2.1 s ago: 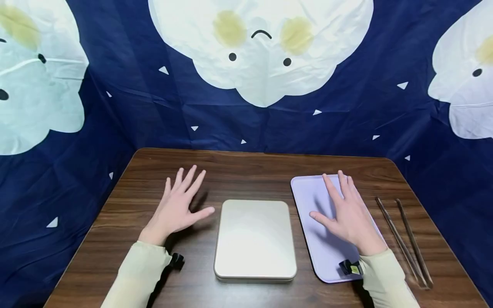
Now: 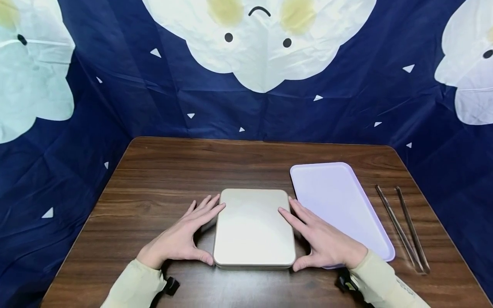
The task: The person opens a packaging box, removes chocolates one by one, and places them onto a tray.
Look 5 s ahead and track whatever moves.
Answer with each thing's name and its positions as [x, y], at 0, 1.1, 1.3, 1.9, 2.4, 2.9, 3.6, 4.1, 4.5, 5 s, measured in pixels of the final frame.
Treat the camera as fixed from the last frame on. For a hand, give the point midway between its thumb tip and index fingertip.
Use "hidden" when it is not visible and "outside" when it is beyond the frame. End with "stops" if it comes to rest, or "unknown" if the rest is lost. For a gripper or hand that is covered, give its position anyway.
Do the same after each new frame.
square gold tin lid: [254, 227] [255, 225] [255, 224] [257, 218] [262, 214] [263, 210] [262, 191] [260, 189] stops
right hand: [280, 240] [281, 238] [281, 236] [285, 222] [292, 204] [288, 203] [292, 203] [291, 187] [290, 176] [284, 185]

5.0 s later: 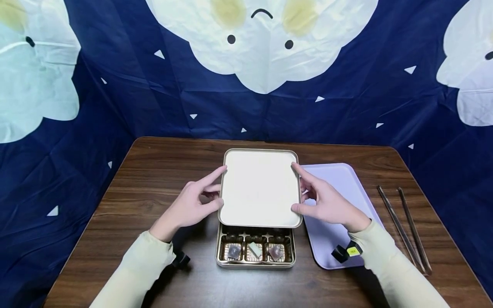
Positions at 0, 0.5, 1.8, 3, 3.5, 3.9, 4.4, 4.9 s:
square gold tin lid: [260, 187] [257, 176] [254, 162] [252, 167] stops
left hand: [216, 184] [216, 173] [220, 157] [219, 165] [220, 168] stops
right hand: [286, 185] [281, 173] [274, 159] [270, 167] [270, 169] stops

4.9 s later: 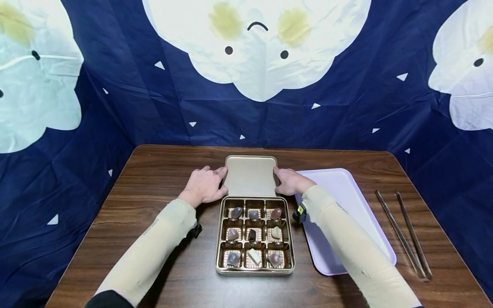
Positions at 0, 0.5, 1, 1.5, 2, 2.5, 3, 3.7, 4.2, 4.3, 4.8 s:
metal tongs: [404, 234] [404, 234] [404, 234] [404, 234] [404, 234] [404, 234] [404, 234] [392, 230] [389, 228] [390, 228] [389, 216]
left hand: [219, 177] [215, 175] [213, 177] [215, 194] [215, 223] [214, 231] stops
right hand: [268, 177] [267, 179] [276, 178] [284, 183] [301, 199] [354, 207] [399, 216] [408, 250] [416, 252] [419, 251] [422, 234]

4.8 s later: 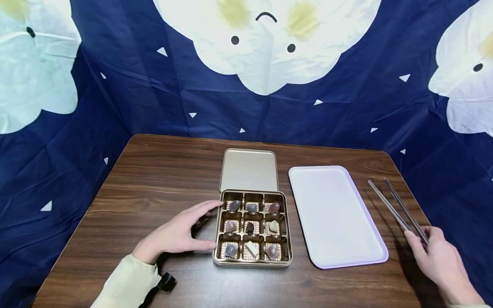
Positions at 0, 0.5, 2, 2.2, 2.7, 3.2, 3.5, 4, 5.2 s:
metal tongs: [402, 215] [372, 199] [275, 194] [271, 194] [268, 192] [261, 193] [261, 193] [259, 192] [264, 196]
right hand: [413, 231] [380, 216] [289, 196] [285, 196] [274, 189] [264, 188] [265, 189] [260, 192] [268, 196]

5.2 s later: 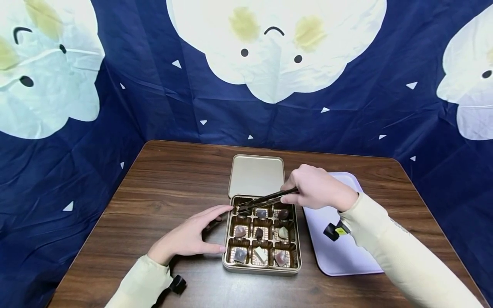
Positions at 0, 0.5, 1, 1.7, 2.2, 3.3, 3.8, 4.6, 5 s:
metal tongs: [270, 198] [275, 198] [290, 189] [339, 187] [343, 189] [346, 193] [351, 192] [316, 200] [304, 202]
dark oval chocolate: [244, 210] [245, 210] [253, 195] [301, 185] [308, 185] stops
right hand: [275, 200] [283, 202] [301, 193] [349, 192] [351, 195] [355, 199] [360, 199] [327, 205] [315, 207]

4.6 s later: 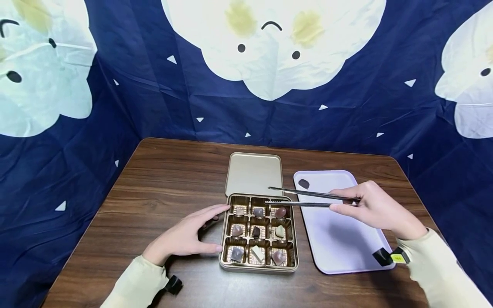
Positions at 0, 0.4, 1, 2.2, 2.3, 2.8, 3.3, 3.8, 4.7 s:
metal tongs: [313, 199] [301, 201] [294, 203] [288, 199] [288, 199] [283, 199] [285, 200] [291, 201] [322, 184]
dark square chocolate: [259, 212] [259, 212] [259, 212] [259, 212] [259, 212] [258, 211] [257, 209] [256, 208] [279, 184]
right hand: [324, 204] [313, 206] [303, 203] [294, 196] [294, 196] [290, 202] [291, 203] [298, 203] [333, 189]

